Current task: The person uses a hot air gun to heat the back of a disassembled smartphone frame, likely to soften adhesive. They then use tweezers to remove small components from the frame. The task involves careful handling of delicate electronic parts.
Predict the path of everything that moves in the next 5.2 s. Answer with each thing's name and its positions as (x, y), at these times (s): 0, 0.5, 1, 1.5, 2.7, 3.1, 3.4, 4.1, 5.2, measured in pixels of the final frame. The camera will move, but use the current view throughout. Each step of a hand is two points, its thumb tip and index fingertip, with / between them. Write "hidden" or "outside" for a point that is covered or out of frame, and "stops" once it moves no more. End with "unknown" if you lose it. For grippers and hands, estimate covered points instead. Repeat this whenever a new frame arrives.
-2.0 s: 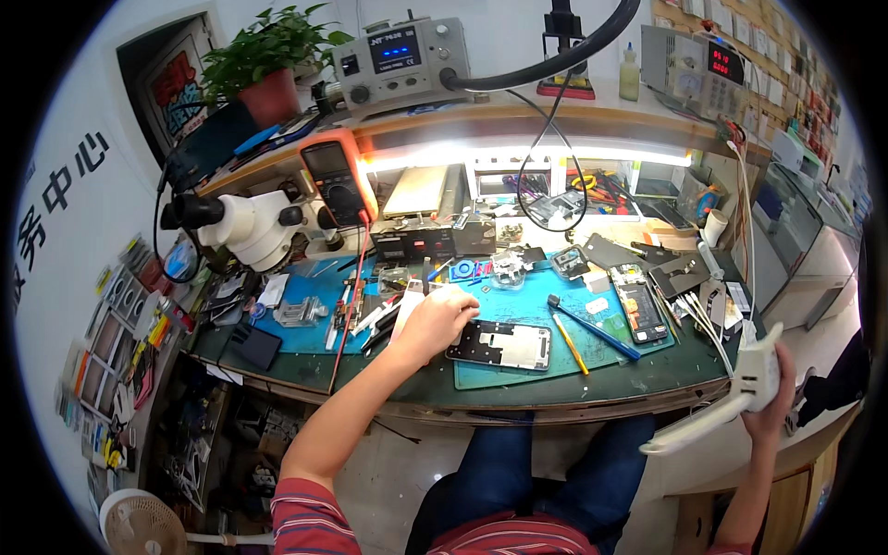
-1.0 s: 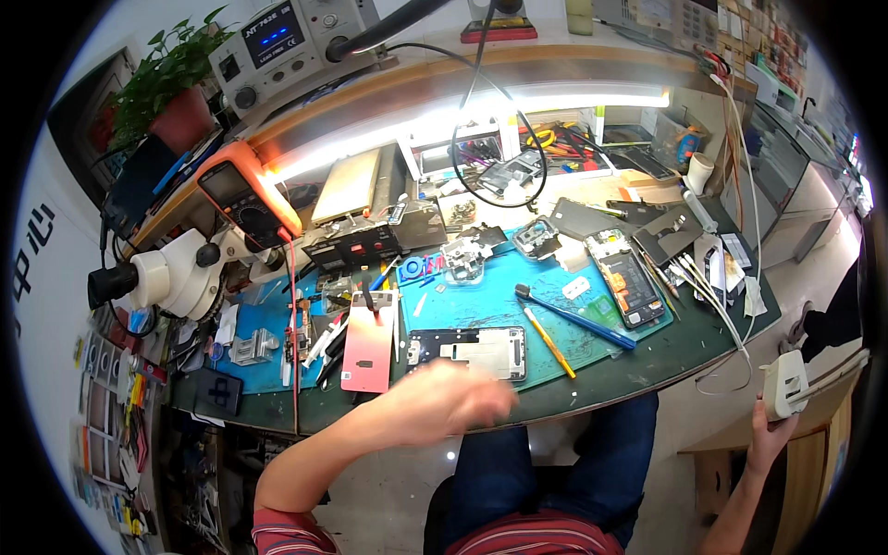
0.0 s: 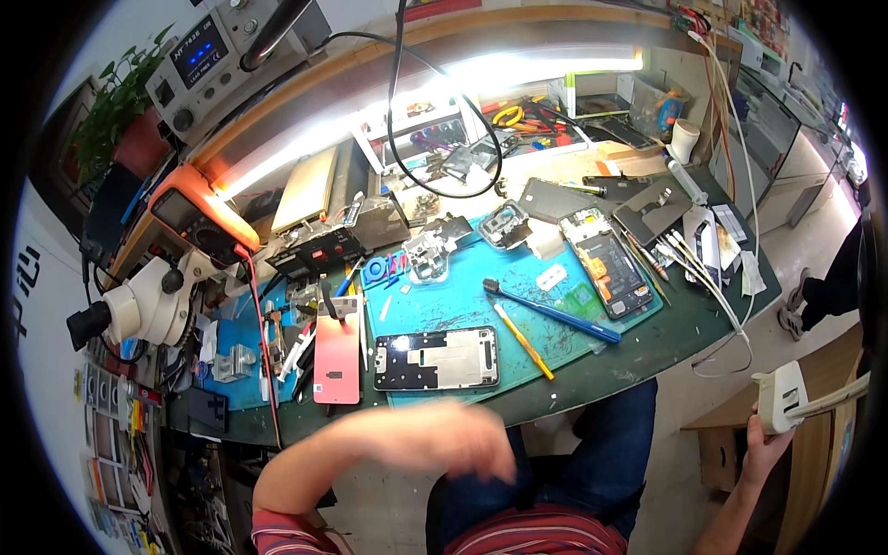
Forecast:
black and silver phone frame: (437, 359) (437, 359) (451, 362) (467, 373) (467, 373) (467, 373) (467, 373) (467, 373) (351, 385)
white glue dispenser gun with red tip: (780, 398) (778, 397) (782, 387) (801, 394) (802, 355) (807, 376) (807, 378) (807, 384) (600, 330)
left hand: (493, 448)/(500, 473) (471, 324)/(461, 320) (450, 397)/(448, 328) (405, 460)/(395, 434) (415, 409)/(425, 378) (411, 394)/(428, 367) (419, 308)/(427, 292) (491, 224)/(492, 210) (280, 347)/(345, 319)
right hand: (754, 422)/(777, 396) (753, 424)/(776, 395) (759, 420)/(777, 376) (786, 465)/(782, 375) (757, 399)/(770, 330) (761, 411)/(773, 347) (763, 412)/(773, 354) (769, 412)/(780, 363) (569, 404)/(529, 345)

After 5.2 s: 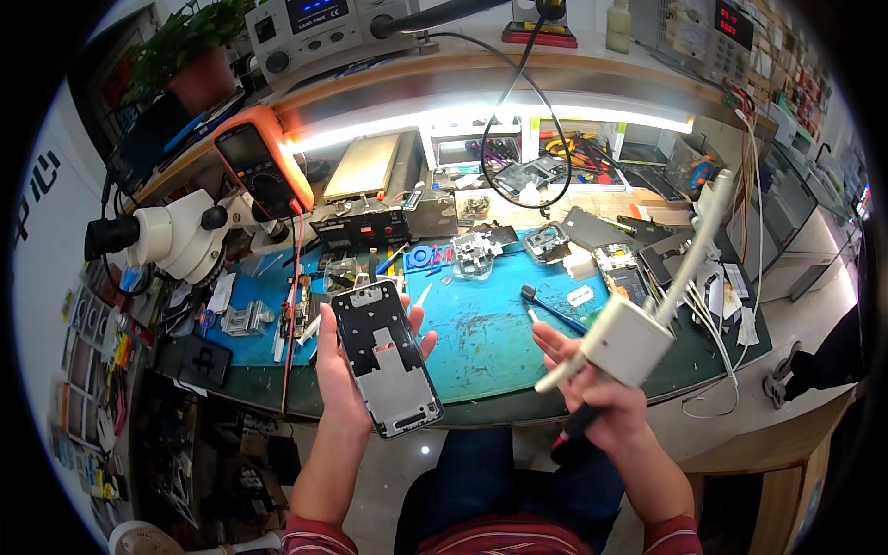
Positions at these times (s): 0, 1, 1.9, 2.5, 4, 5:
black and silver phone frame: (386, 358) (353, 485) (264, 521) (236, 519) (224, 513) (238, 497)
white glue dispenser gun with red tip: (626, 341) (511, 430) (323, 495) (277, 496) (265, 491) (284, 477)
blue toothbrush: (555, 312) (555, 312) (583, 308) (513, 350) (499, 458) (642, 298)
left hand: (319, 308)/(392, 294) (304, 489)/(410, 447) (223, 501)/(283, 467) (196, 498)/(224, 462) (183, 490)/(214, 456) (198, 469)/(234, 439)
right hand: (590, 402)/(563, 346) (508, 481)/(496, 440) (604, 350)/(606, 318) (551, 386)/(541, 363) (555, 449)/(537, 432) (660, 319)/(660, 307)

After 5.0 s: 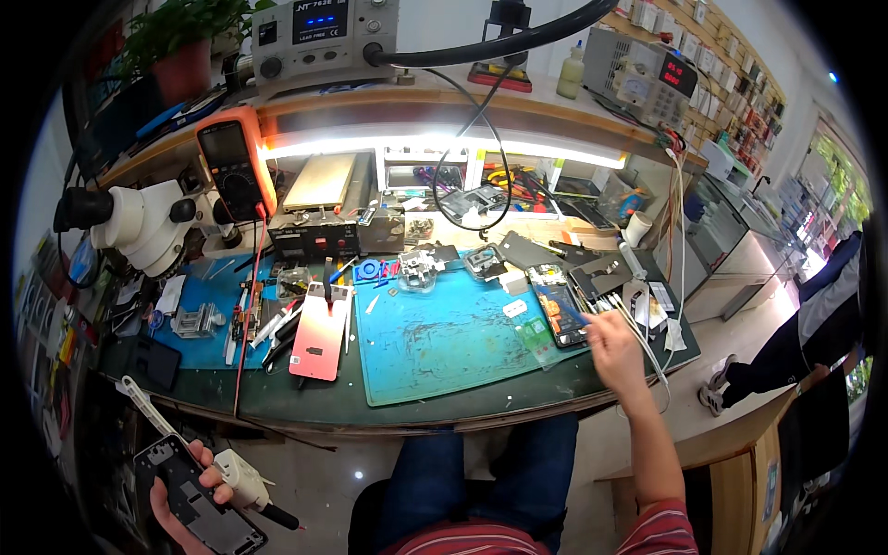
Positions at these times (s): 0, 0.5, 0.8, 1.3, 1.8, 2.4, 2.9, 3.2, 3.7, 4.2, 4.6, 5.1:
black and silver phone frame: (198, 499) (198, 503) (195, 510) (202, 516) (255, 501) (434, 399) (443, 423) (450, 402) (448, 382) (453, 377) stops
white glue dispenser gun with red tip: (241, 480) (239, 483) (237, 487) (248, 492) (320, 477) (489, 405) (648, 393) (702, 358) (645, 306) (668, 321) (672, 331) (681, 339)
blue toothbrush: (572, 311) (496, 310) (475, 309) (508, 355) (590, 298) (624, 298) stops
left hand: (155, 470)/(190, 439) (154, 479)/(189, 447) (151, 484)/(187, 451) (155, 496)/(195, 461) (194, 477)/(289, 435) (393, 331)/(470, 302) (426, 369)/(463, 364) (451, 375)/(465, 368) (455, 373)/(439, 344) (466, 342)/(469, 335) (467, 345)/(467, 340) (443, 292)/(440, 311)
right hand: (589, 327)/(589, 318) (514, 339)/(503, 329) (492, 340)/(479, 328) (522, 385)/(511, 373) (605, 333)/(602, 317) (466, 479)/(463, 387) (600, 415)/(600, 370) (660, 381)/(652, 345) (606, 327)/(605, 303) (620, 344)/(633, 321) (620, 348)/(639, 333) (634, 356)/(648, 340)

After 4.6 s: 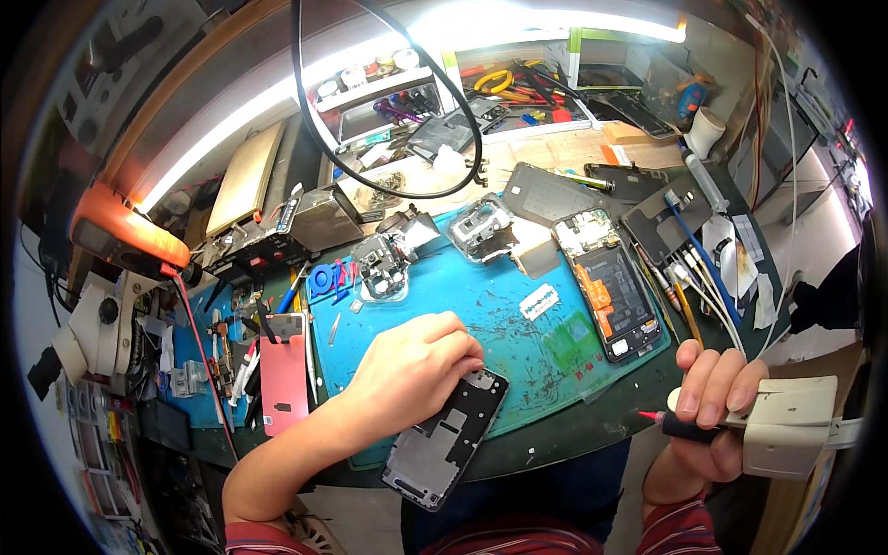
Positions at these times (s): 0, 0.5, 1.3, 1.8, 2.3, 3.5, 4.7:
black and silver phone frame: (445, 438) (445, 438) (445, 438) (445, 438) (445, 438) (445, 438) (411, 472)
white glue dispenser gun with red tip: (788, 426) (795, 429) (788, 432) (794, 433) (790, 433) (784, 433) (784, 356)
left hand: (470, 367)/(469, 361) (418, 301)/(422, 327) (463, 369)/(469, 361) (457, 369)/(456, 365) (393, 299)/(387, 299) (393, 364)/(396, 343) (410, 526)/(343, 420)
right hand: (700, 438)/(738, 405) (719, 446)/(747, 406) (712, 446)/(743, 406) (718, 448)/(751, 410) (720, 450)/(750, 407) (716, 458)/(742, 403) (749, 348)/(741, 317)

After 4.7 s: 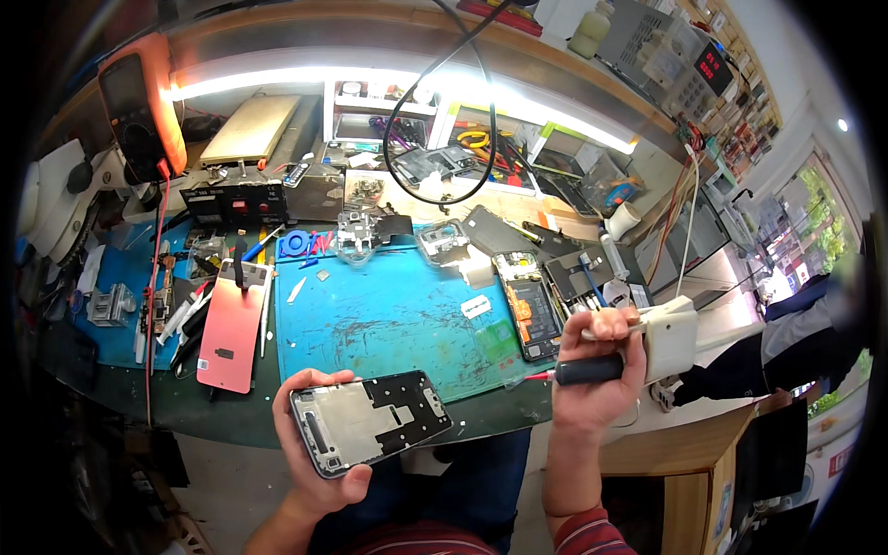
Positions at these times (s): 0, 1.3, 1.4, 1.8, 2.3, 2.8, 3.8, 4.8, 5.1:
white glue dispenser gun with red tip: (666, 340) (647, 301) (646, 302) (644, 303) (644, 302) (643, 302) (559, 352) (522, 348) (520, 348)
right hand: (640, 336)/(634, 315) (626, 300)/(614, 284) (626, 300)/(613, 294) (622, 303)/(609, 303) (619, 300)/(607, 299) (618, 299)/(605, 298) (507, 357)/(503, 344) (469, 357)/(466, 338) (463, 358)/(460, 339)

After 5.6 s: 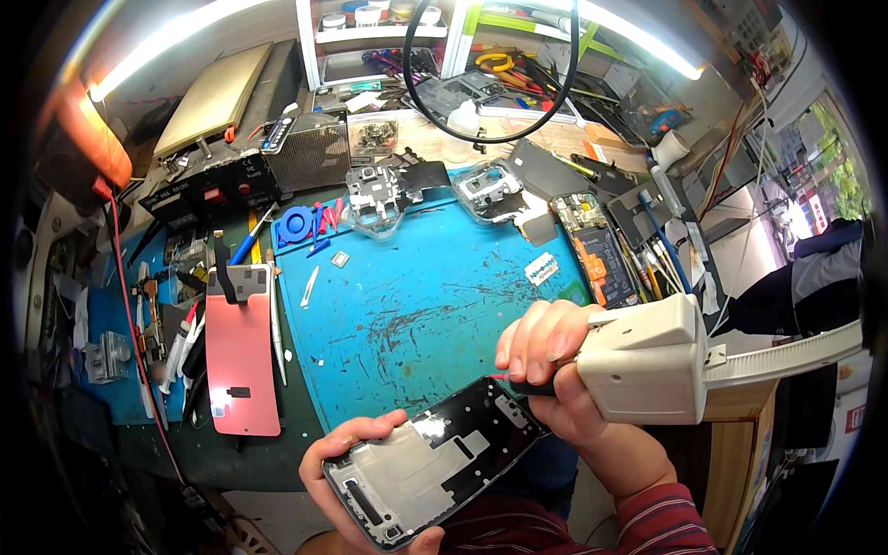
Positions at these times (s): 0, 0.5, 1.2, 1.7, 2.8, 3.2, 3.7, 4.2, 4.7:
white glue dispenser gun with red tip: (644, 362) (642, 374) (641, 370) (642, 370) (639, 377) (639, 376) (638, 379) (637, 387) (638, 391)
left hand: (449, 549)/(333, 427) outside/(341, 437) outside/(345, 445) outside/(347, 442) outside/(344, 443) outside/(342, 443) outside/(337, 439) (475, 554)/(343, 446) (481, 554)/(348, 460)
right hand: (549, 380)/(555, 357) (544, 396)/(555, 362) (552, 391)/(553, 359) (548, 390)/(556, 358) (543, 392)/(550, 367) (543, 391)/(549, 366) (543, 391)/(547, 366) (538, 396)/(548, 373) (539, 402)/(550, 379)

